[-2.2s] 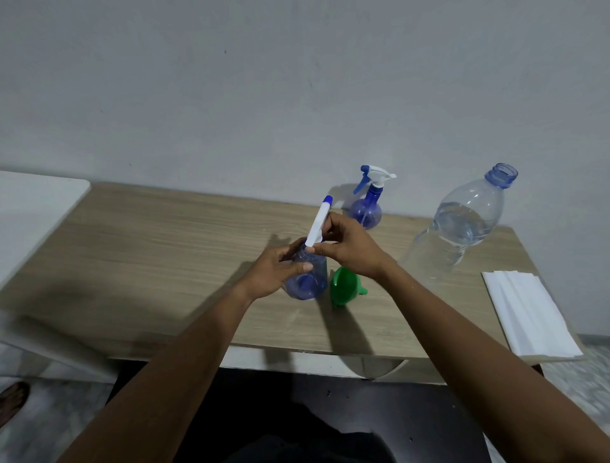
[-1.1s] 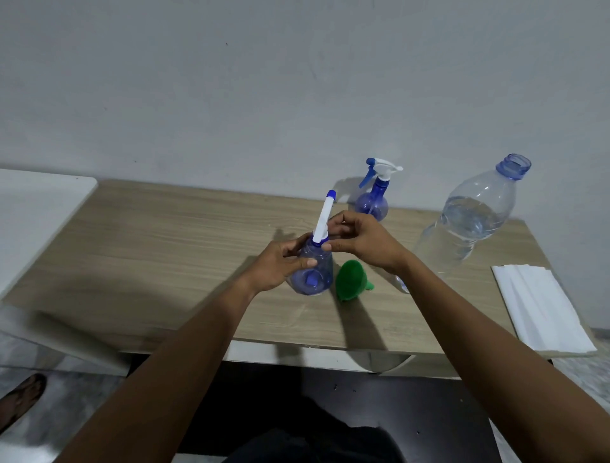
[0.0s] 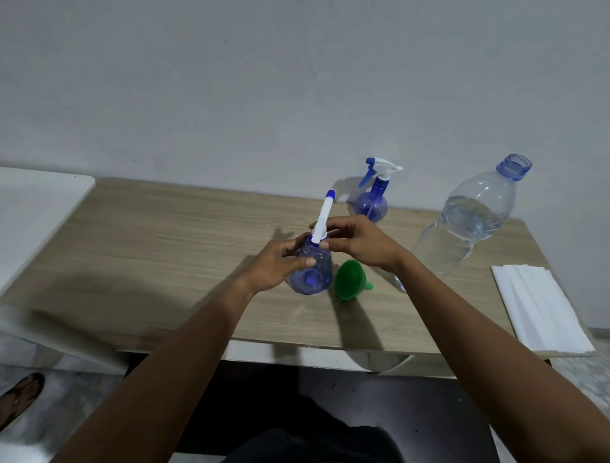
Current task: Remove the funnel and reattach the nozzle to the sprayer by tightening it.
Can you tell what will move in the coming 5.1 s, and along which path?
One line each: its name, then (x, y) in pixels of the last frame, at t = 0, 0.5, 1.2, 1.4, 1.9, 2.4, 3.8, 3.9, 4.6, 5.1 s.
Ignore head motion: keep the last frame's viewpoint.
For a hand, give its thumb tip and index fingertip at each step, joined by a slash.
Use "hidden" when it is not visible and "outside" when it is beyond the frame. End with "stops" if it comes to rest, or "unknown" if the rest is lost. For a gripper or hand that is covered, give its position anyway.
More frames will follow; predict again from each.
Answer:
tall blue spray bottle: (312, 271) (312, 271) (313, 271) (313, 270) (313, 271) (301, 314) (286, 347) (285, 347) (291, 283) (308, 239)
white spray nozzle with dark blue trigger: (323, 216) (324, 216) (325, 217) (323, 216) (324, 217) (311, 241) (290, 275) (289, 275) (298, 202) (318, 159)
left hand: (308, 265)/(311, 241) (309, 266)/(312, 240) (311, 266)/(314, 241) (310, 265)/(313, 239) (311, 265)/(313, 240) (303, 292)/(304, 275) (291, 312)/(289, 306) (291, 312)/(289, 307) (293, 261)/(298, 252) (319, 232)/(310, 207)
right hand: (320, 246)/(310, 233) (325, 247)/(323, 232) (326, 248)/(322, 230) (320, 246)/(313, 233) (319, 247)/(314, 236) (300, 262)/(309, 238) (284, 284)/(285, 285) (282, 284)/(286, 289) (296, 228)/(302, 223) (316, 199)/(318, 188)

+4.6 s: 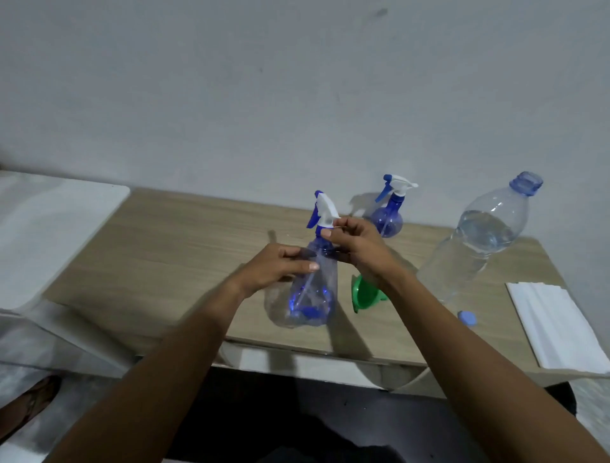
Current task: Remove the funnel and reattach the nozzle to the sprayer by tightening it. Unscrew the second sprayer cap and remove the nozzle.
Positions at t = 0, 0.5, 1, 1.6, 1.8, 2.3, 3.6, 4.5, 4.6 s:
tall blue spray bottle: (313, 288) (329, 247) (350, 218) (347, 206) stops
white spray nozzle with dark blue trigger: (325, 210) (344, 172) (357, 167) (353, 164) stops
round blue spray bottle: (387, 221) (387, 221) (387, 221) (382, 217) (382, 219) (389, 218) (329, 309) stops
white spray nozzle with light blue trigger: (399, 184) (399, 184) (399, 184) (395, 185) (394, 185) (399, 185) (336, 266) stops
left hand: (316, 266)/(320, 258) (341, 240)/(332, 217) (363, 215)/(351, 202) (359, 205)/(348, 192) (359, 203)/(347, 191) (346, 217)/(336, 203) (324, 314)/(325, 294) (325, 311)/(327, 286) (324, 312)/(328, 288)
right hand: (320, 236)/(325, 231) (339, 209)/(341, 199) (372, 207)/(382, 201) (390, 204)/(398, 194) (391, 206)/(398, 199) (394, 205)/(404, 197) (330, 291)/(334, 284) (339, 293)/(340, 282) (332, 294)/(338, 280)

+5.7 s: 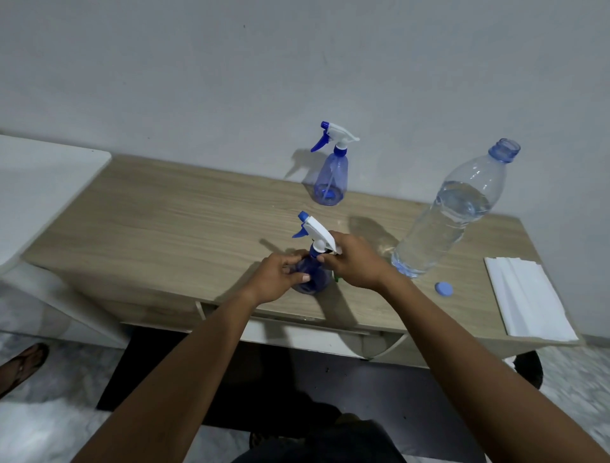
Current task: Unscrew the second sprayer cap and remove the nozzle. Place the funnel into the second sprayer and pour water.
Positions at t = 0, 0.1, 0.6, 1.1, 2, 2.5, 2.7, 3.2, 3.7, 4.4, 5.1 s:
round blue spray bottle: (314, 276) (313, 275) (313, 275) (315, 271) (315, 264) (316, 264) (315, 265) (320, 269) (320, 271) (352, 260) (362, 263)
white spray nozzle with light blue trigger: (318, 233) (320, 231) (321, 231) (360, 147) (329, 224) stops
green funnel: (336, 277) (336, 277) (336, 277) (336, 277) (336, 277) (349, 261) (348, 262) (353, 209) (328, 229) (356, 226) (356, 226)
left hand: (305, 278)/(310, 257) (305, 278)/(310, 257) (306, 280)/(312, 256) (320, 272)/(316, 245) (316, 265)/(320, 253) (318, 263)/(321, 254) (319, 263)/(321, 253) (323, 265)/(324, 255) (321, 267)/(324, 256) (356, 257)/(352, 252) (365, 261)/(359, 257)
right hand: (321, 258)/(319, 253) (316, 259)/(318, 248) (320, 258)/(319, 250) (353, 180)/(356, 166) (337, 240)/(342, 232) (344, 279)/(353, 236) (346, 283)/(353, 241) (351, 228)/(360, 203) (330, 256)/(339, 223) (438, 215)/(486, 219) (432, 211)/(485, 187)

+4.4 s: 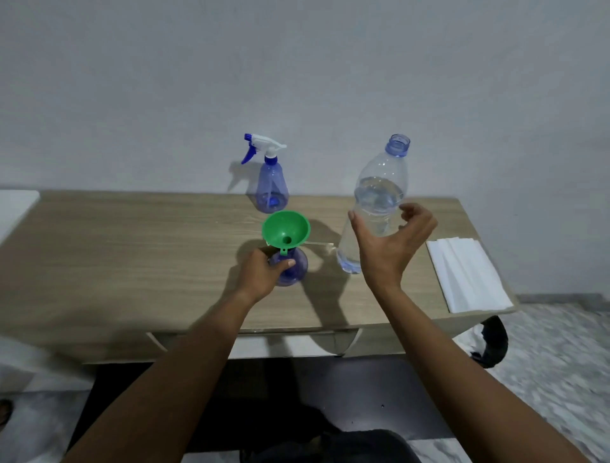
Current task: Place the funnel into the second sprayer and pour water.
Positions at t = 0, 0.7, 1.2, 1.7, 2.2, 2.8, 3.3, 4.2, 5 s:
large clear water bottle: (375, 205) (376, 205) (389, 201) (381, 256) (385, 272) (395, 282) (403, 285) stops
right hand: (353, 213)/(397, 210) (354, 208)/(398, 179) (364, 201)/(407, 173) (361, 254)/(369, 210) (365, 269)/(354, 231) (368, 277)/(348, 244) (370, 278)/(348, 248) (371, 278)/(353, 253) (371, 277)/(356, 256)

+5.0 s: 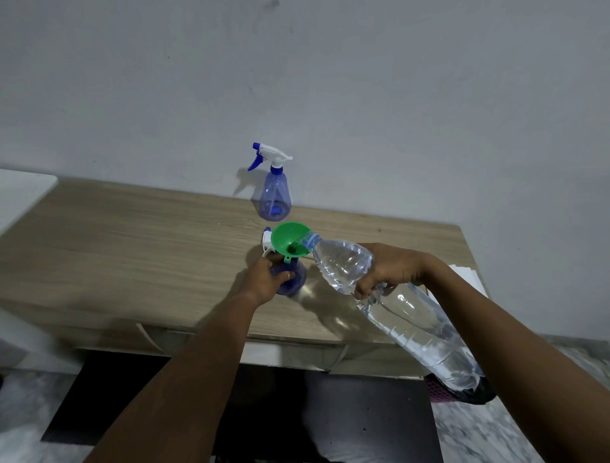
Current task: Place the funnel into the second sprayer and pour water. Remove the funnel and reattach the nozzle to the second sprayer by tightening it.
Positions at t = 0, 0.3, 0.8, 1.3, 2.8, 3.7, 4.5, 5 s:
round blue spray bottle: (291, 277) (291, 277) (290, 277) (289, 277) (298, 302) (268, 281) (261, 277) (261, 275)
green funnel: (292, 241) (292, 241) (292, 241) (292, 241) (307, 263) (317, 272) (301, 282) (301, 282)
large clear water bottle: (392, 305) (392, 303) (392, 304) (377, 286) (384, 218) stops
left hand: (290, 276)/(286, 263) (290, 276)/(285, 263) (290, 275)/(286, 261) (291, 276)/(287, 264) (294, 298)/(289, 286) (269, 281)/(269, 269) (264, 277)/(263, 266) (260, 277)/(263, 266)
right hand: (357, 293)/(345, 272) (357, 293)/(345, 271) (357, 293)/(343, 268) (359, 280)/(350, 244) (302, 291)/(312, 254) (312, 293)/(325, 259) (284, 242)/(296, 229) (268, 249)/(279, 248)

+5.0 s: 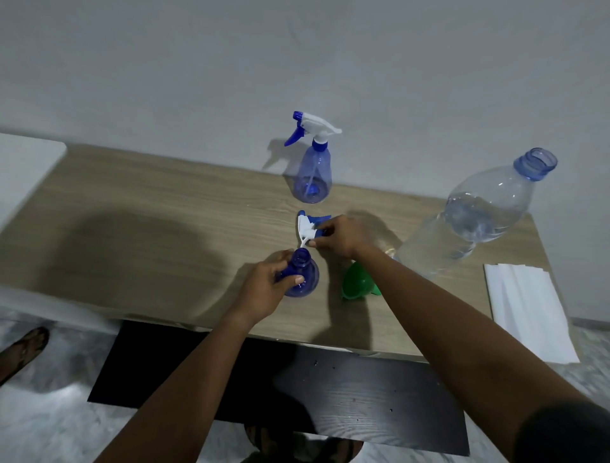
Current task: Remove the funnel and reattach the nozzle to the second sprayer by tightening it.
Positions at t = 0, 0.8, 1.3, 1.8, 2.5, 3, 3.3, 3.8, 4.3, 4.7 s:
white spray nozzle with light blue trigger: (306, 227) (329, 165) (314, 210) (308, 239) (308, 238) (313, 238) (307, 237) (309, 238) (310, 242) (311, 237)
left hand: (300, 279)/(303, 265) (297, 279)/(300, 262) (297, 278)/(300, 265) (296, 278)/(299, 273) (294, 280)/(298, 271) (297, 280)/(298, 270) (295, 279)/(295, 271) stops
right hand: (307, 242)/(319, 240) (333, 202)/(326, 188) (312, 237)/(308, 223) (305, 260)/(303, 245) (296, 260)/(307, 253) (308, 265)/(303, 250) (302, 263)/(297, 250) (295, 261)/(302, 251) (285, 270)/(310, 263) (306, 266)/(300, 254)

